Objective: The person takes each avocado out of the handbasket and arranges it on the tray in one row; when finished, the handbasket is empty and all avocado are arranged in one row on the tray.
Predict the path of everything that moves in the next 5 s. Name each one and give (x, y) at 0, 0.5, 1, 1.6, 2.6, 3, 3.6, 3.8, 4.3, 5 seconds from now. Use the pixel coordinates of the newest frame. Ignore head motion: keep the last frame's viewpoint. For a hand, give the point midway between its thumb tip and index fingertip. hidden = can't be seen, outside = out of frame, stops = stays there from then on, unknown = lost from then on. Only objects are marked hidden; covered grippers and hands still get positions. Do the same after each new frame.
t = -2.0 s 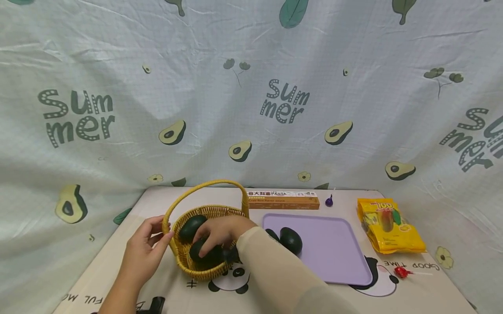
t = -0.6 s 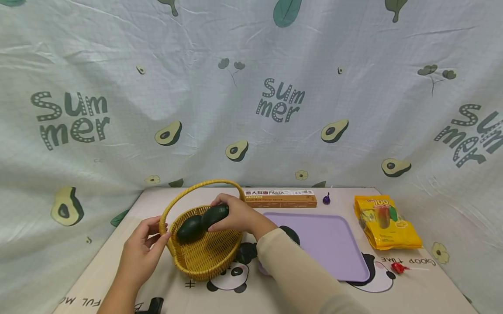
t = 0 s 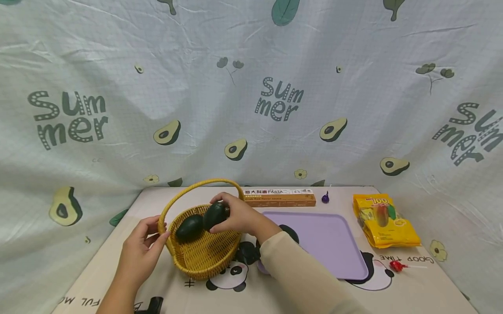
dark green avocado: (216, 215) (222, 217) (232, 217) (245, 215) (266, 215) (273, 218) (292, 220) (297, 222) (307, 229) (311, 239)
right hand: (208, 218) (212, 216) (223, 210) (232, 214) (257, 213) (266, 214) (285, 218) (291, 219) (300, 224) (303, 235)

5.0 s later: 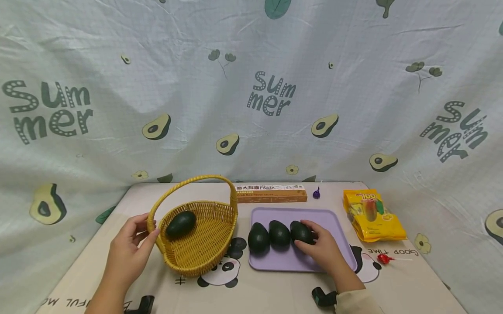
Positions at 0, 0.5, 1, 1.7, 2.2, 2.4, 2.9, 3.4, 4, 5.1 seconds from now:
right hand: (294, 230) (294, 233) (295, 229) (289, 221) (276, 215) (269, 212) (249, 211) (230, 209) (215, 205) (191, 204)

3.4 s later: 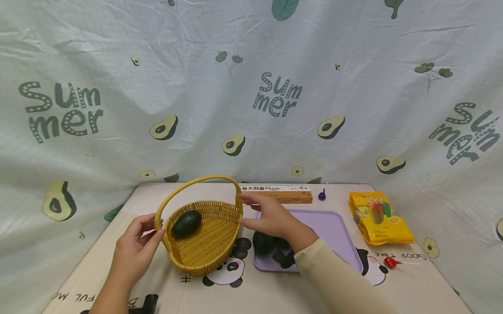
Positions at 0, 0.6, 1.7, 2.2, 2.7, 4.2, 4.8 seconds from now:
dark green avocado: (187, 223) (187, 223) (187, 223) (187, 223) (185, 223) (185, 227) (194, 211)
right hand: (235, 209) (221, 205) (197, 204) (187, 212) (183, 213) (183, 226) (185, 216)

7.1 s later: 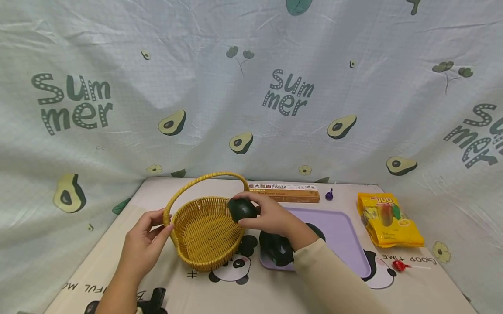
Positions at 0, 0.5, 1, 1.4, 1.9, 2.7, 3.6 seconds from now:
dark green avocado: (243, 211) (265, 210) (287, 208) (299, 207) (320, 212) (333, 226) (335, 240)
right hand: (232, 211) (256, 209) (279, 206) (291, 205) (313, 207) (327, 220) (329, 232)

